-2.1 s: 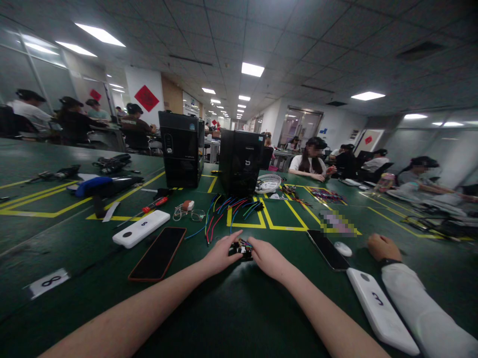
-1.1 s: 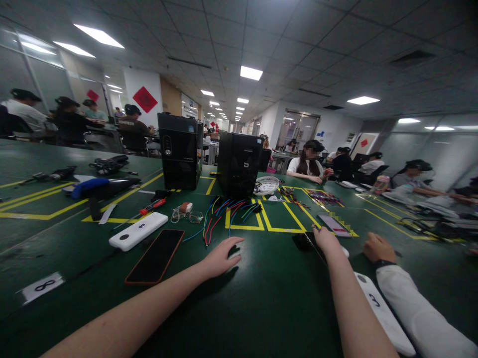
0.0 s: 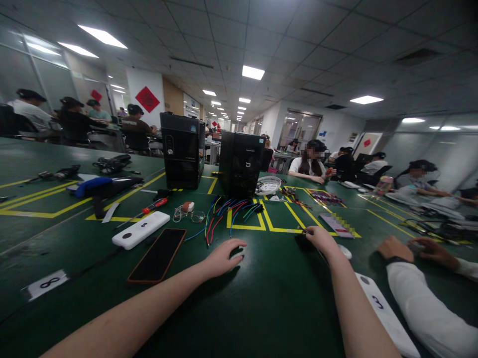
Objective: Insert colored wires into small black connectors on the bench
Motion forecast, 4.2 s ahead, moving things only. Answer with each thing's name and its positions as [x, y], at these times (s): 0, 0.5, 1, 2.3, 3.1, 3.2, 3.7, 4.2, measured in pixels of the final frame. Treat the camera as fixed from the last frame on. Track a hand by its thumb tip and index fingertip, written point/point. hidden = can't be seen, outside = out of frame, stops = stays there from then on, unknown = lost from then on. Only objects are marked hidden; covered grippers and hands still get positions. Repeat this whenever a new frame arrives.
small black connector block: [302, 240] [301, 240] [302, 240] [302, 240] [302, 240] [302, 240] [265, 236] [237, 249]
bunch of short colored wires: [306, 233] [311, 241] [315, 249] [314, 247] [318, 254] [318, 254] [272, 236] [254, 249]
left hand: [242, 258]/[248, 246] [242, 258]/[248, 247] [242, 258]/[248, 248] [243, 259]/[247, 252] [243, 259]/[247, 253] [243, 259]/[247, 253] [240, 255]/[244, 234] [240, 257]/[243, 234]
right hand: [308, 236]/[303, 233] [303, 240]/[301, 242] [314, 231]/[311, 232] [311, 238]/[306, 237] [313, 241]/[305, 241] [313, 245]/[306, 243] [276, 238]/[271, 237] [242, 252]/[239, 249]

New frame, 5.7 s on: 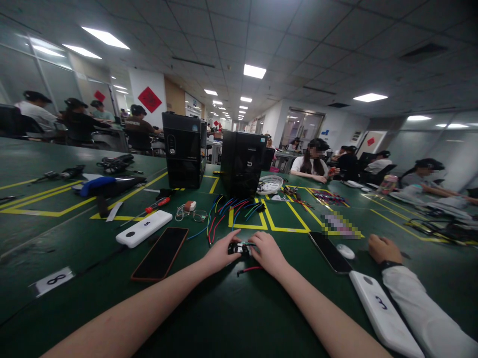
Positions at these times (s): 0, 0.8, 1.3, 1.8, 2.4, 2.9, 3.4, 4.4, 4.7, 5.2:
small black connector block: [239, 249] [239, 248] [240, 249] [237, 245] [237, 245] [259, 242] [274, 239] [300, 235] stops
bunch of short colored wires: [250, 270] [250, 270] [250, 270] [246, 266] [248, 252] hidden hidden hidden hidden hidden
right hand: [251, 247]/[248, 244] [245, 246]/[242, 244] [251, 239]/[247, 238] [252, 268]/[246, 261] [254, 254]/[249, 255] [262, 248]/[265, 243] unknown

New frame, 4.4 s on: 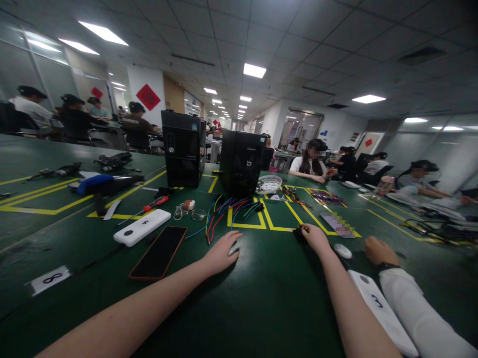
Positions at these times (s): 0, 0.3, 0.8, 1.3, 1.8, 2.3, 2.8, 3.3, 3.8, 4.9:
right hand: [302, 228]/[300, 226] [302, 229]/[299, 227] [301, 229]/[299, 225] [300, 231]/[296, 230] [309, 230]/[306, 225] [307, 232]/[302, 228] [310, 223]/[312, 221] [307, 230]/[305, 229] [306, 232]/[303, 232] [304, 231]/[301, 232]

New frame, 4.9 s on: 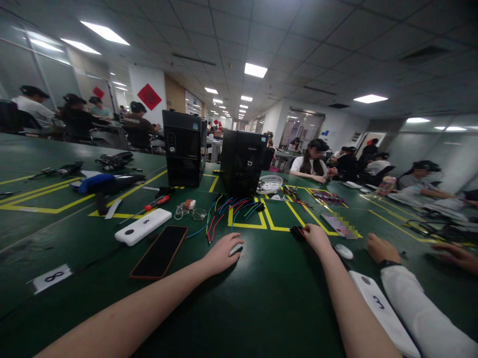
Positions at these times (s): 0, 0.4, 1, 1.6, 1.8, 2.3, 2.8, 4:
small black connector block: [297, 233] [295, 233] [238, 246] stops
bunch of short colored wires: hidden hidden [264, 239] [262, 240] [268, 245] [266, 243] [265, 247] [250, 259]
left hand: [239, 254]/[245, 244] [239, 254]/[244, 244] [239, 252]/[240, 230] [239, 252]/[241, 231] [240, 254]/[243, 232] [238, 251]/[242, 229] [242, 256]/[245, 230] [238, 251]/[240, 228]
right hand: [305, 231]/[302, 232] [303, 231]/[300, 234] [246, 250]/[243, 242] [243, 250]/[237, 243] [244, 248]/[238, 247] [243, 251]/[239, 248] [246, 244]/[243, 244] [255, 236]/[250, 235]

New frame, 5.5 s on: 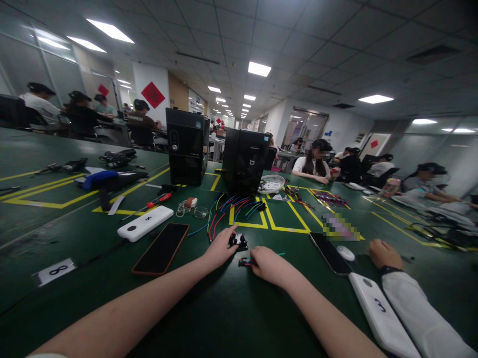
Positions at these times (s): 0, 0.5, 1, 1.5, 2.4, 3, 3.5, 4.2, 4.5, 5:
small black connector block: [238, 242] [238, 243] [259, 242] [299, 231] [299, 231] [298, 232] [299, 233] [298, 234] [299, 234] [302, 236]
bunch of short colored wires: [249, 263] [254, 238] hidden hidden hidden hidden [314, 248] stops
left hand: [235, 245]/[239, 226] [236, 246]/[239, 224] [238, 249]/[244, 226] [239, 249]/[245, 228] [241, 250]/[247, 242] [242, 251]/[247, 244] [242, 251]/[248, 246] stops
right hand: [252, 264]/[251, 263] [256, 242]/[253, 239] [264, 246]/[268, 241] [297, 231]/[307, 235] [306, 228]/[304, 224] [305, 231]/[301, 227] [308, 227]/[307, 226] [307, 234]/[301, 231] [306, 236]/[300, 232] [308, 227]/[307, 231]

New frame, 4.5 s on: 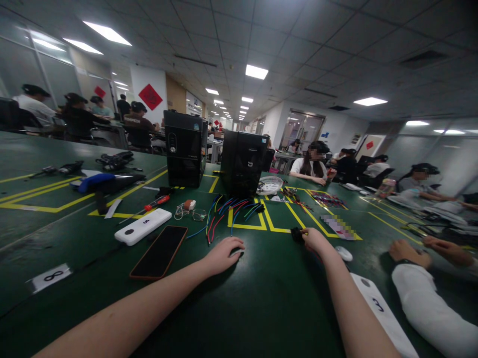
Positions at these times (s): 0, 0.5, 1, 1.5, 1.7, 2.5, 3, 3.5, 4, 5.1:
small black connector block: [297, 235] [300, 237] [299, 236] [297, 236] [294, 234] [236, 246] [236, 246] [238, 250] [238, 252] [238, 247]
bunch of short colored wires: [314, 249] [314, 249] [310, 251] [306, 253] [299, 251] [265, 242] [266, 242] [267, 247] [269, 250] [247, 267]
left hand: [241, 254]/[246, 250] [241, 254]/[246, 250] [241, 254]/[246, 250] [241, 254]/[246, 250] [240, 253]/[246, 246] [239, 253]/[242, 232] [240, 253]/[242, 231] [241, 257]/[245, 233] [244, 260]/[248, 235] [240, 253]/[242, 230]
right hand: [304, 237]/[299, 233] [307, 228]/[306, 232] [303, 229]/[301, 230] [299, 229]/[299, 234] [293, 232]/[292, 232] [243, 250]/[237, 247] [244, 245]/[238, 244] [247, 246]/[242, 242] [246, 247]/[245, 248] [249, 247]/[244, 242]

